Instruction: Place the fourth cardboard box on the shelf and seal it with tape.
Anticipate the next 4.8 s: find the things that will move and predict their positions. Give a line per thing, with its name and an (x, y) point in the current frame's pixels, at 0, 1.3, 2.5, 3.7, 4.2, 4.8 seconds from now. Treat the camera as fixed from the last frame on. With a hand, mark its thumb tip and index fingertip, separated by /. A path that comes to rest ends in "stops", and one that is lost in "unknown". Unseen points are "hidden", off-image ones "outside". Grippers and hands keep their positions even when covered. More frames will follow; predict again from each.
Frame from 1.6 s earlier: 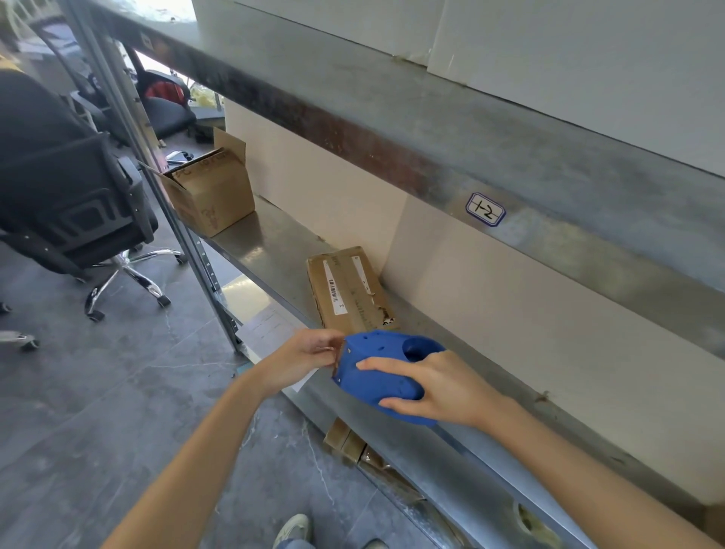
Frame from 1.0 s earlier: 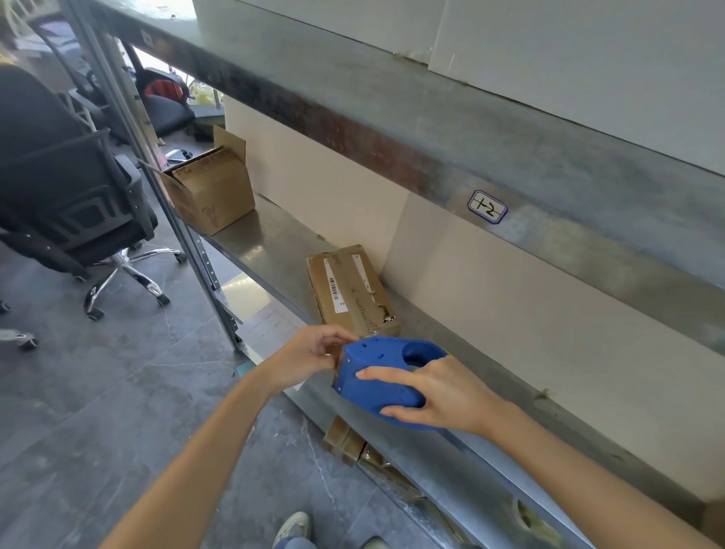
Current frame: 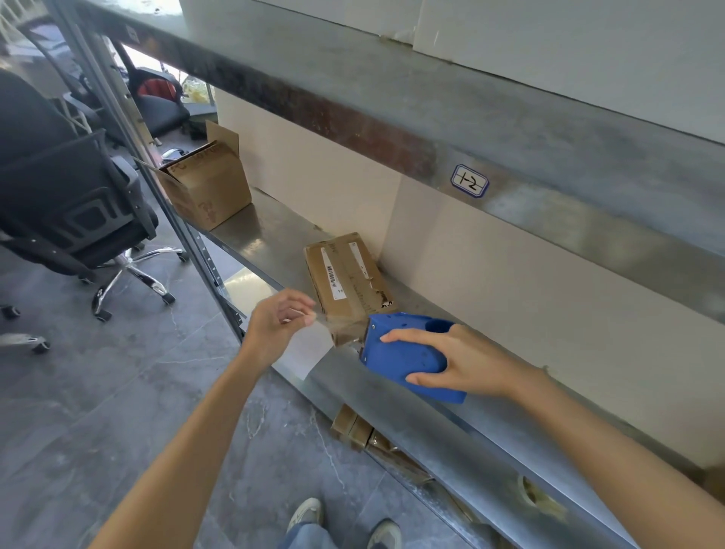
left hand: (315, 320)/(314, 308) (323, 327)/(334, 306) (328, 337)/(338, 315) (333, 332)/(339, 305) (333, 328)/(339, 306) (330, 315)/(339, 303)
right hand: (410, 370)/(385, 333) (416, 370)/(395, 332) (416, 368)/(398, 330) stops

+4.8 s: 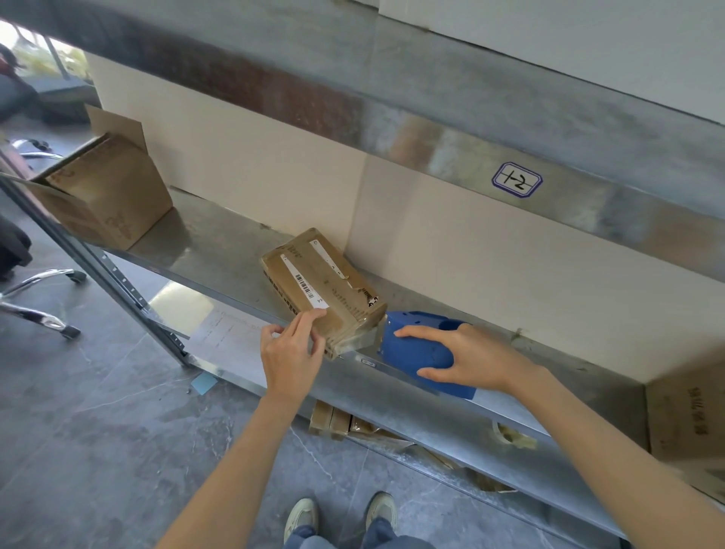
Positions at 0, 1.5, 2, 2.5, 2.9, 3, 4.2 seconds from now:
blue tape dispenser: (431, 352) (391, 338) (420, 329) (417, 324) (405, 317) (406, 317) (401, 303)
flat cardboard box with white labels: (323, 290) (307, 287) stops
left hand: (314, 327)/(321, 312) (300, 349)/(290, 308) stops
right hand: (419, 363)/(396, 326) (390, 354)/(360, 325) (417, 345)/(391, 315) (406, 336)/(382, 304) (380, 337)/(358, 304) (391, 353)/(367, 317) (385, 318)/(382, 272)

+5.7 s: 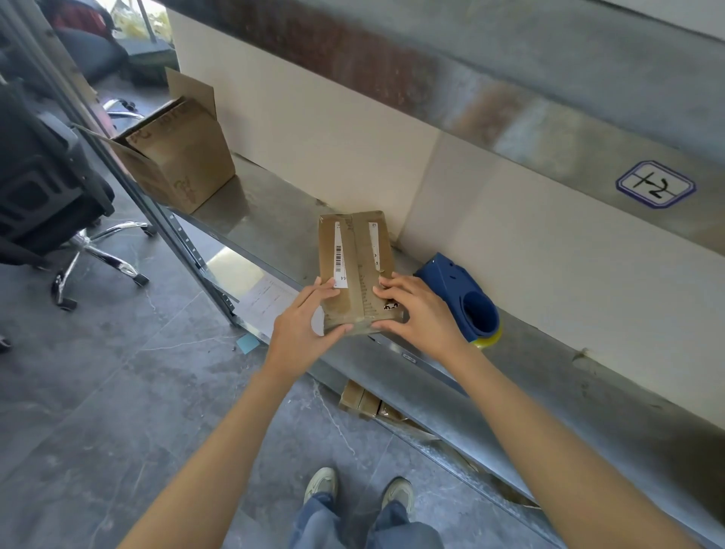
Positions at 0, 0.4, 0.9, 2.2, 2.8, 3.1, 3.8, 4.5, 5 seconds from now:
flat cardboard box with white labels: (357, 272) (358, 272) (357, 272) (357, 274) (357, 272) (358, 272) (356, 275) (334, 270) (326, 264)
left hand: (350, 325)/(338, 291) (339, 316)/(337, 289) (329, 316)/(335, 290) (324, 313)/(331, 289) (346, 313)/(342, 287) (366, 323)/(355, 288) (355, 328)/(349, 293) (299, 306)/(281, 277) (293, 268)/(273, 233)
right hand: (374, 323)/(376, 285) (374, 314)/(376, 289) (394, 306)/(379, 286) (394, 301)/(379, 288) (386, 302)/(375, 284) (380, 318)/(374, 281) (375, 325)/(371, 287) (328, 318)/(331, 286) (363, 268)/(363, 241)

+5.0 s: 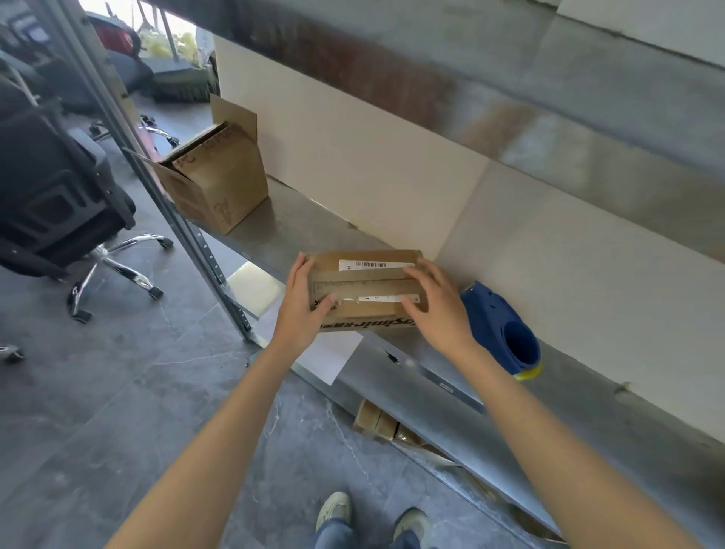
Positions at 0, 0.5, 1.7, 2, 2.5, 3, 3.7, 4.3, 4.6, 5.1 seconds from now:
flat cardboard box with white labels: (365, 290) (371, 288) (375, 285) (375, 285) (375, 282) (370, 263) (557, 291) (712, 464) (694, 460) (696, 461)
left hand: (331, 294)/(311, 258) (345, 270)/(326, 239) (351, 265)/(344, 227) (350, 265)/(345, 227) (340, 274)/(331, 226) (324, 274)/(322, 223) (503, 293)/(508, 220) (660, 416)/(652, 358) (678, 432)/(653, 367) (675, 424)/(657, 369)
right hand: (403, 295)/(403, 267) (404, 281)/(428, 258) (388, 280)/(415, 260) (392, 279)/(416, 260) (391, 277)/(430, 264) (368, 294)/(415, 260) (572, 343)/(657, 319) outside outside outside

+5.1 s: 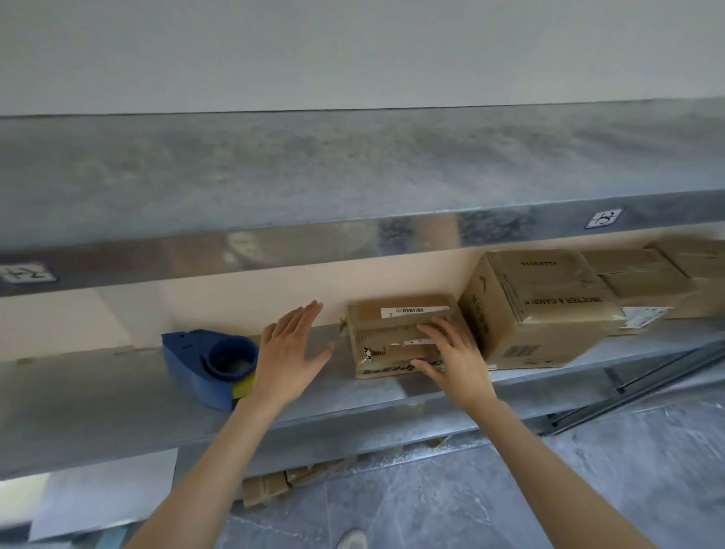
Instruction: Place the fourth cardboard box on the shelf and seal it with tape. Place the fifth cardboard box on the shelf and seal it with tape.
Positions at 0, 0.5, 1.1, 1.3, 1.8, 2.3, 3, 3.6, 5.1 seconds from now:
cardboard box with red lettering: outside outside outside outside outside outside outside outside (44, 393)
left hand: (332, 341)/(319, 305) (297, 377)/(276, 343) (56, 460)/(23, 424) outside outside outside outside outside outside
right hand: (413, 360)/(422, 330) (411, 347)/(416, 319) (208, 362)/(211, 309) (78, 387)/(91, 329) outside outside outside outside (18, 377)/(24, 376)

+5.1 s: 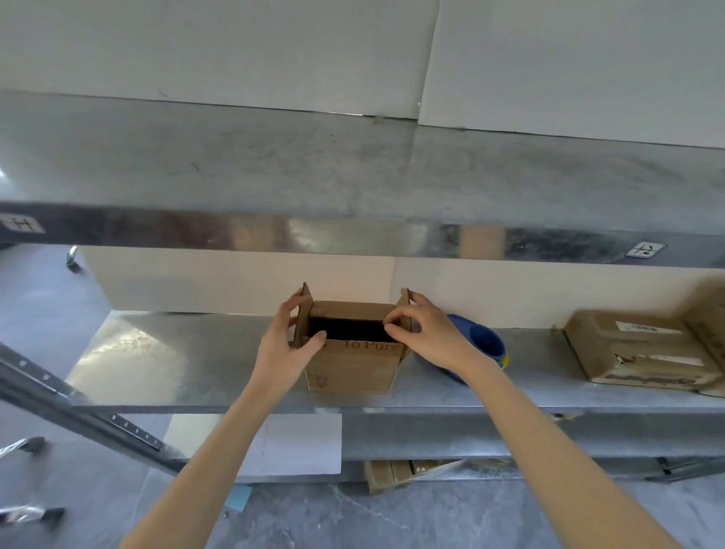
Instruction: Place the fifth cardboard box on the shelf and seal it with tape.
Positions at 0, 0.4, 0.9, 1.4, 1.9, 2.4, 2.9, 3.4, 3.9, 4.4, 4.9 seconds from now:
blue tape dispenser: (472, 345) (472, 345) (472, 345) (472, 345) (472, 345) (472, 345) (463, 348) (462, 348) (471, 339) (443, 324) (418, 333)
cardboard box with red lettering: (355, 345) (355, 342) (353, 345) (351, 348) (377, 353) (384, 351) (386, 348) (386, 350) (385, 354) (388, 362) (387, 367)
left hand: (322, 329)/(312, 298) (326, 345)/(311, 302) (335, 354)/(324, 319) (326, 347)/(303, 292) (359, 354)/(352, 326) (382, 351)/(378, 329) (377, 353)/(379, 331) (379, 354)/(381, 331) (380, 362)/(381, 337) (380, 366)/(367, 338) (373, 365)/(366, 341)
right hand: (385, 327)/(381, 327) (384, 321)/(381, 289) (377, 311)/(369, 292) (376, 344)/(394, 315) (391, 341)/(393, 319) (403, 340)/(397, 325) (452, 347)/(460, 314) (453, 363)/(451, 311) (462, 351)/(463, 298) (438, 325)/(436, 280) (411, 338)/(400, 295)

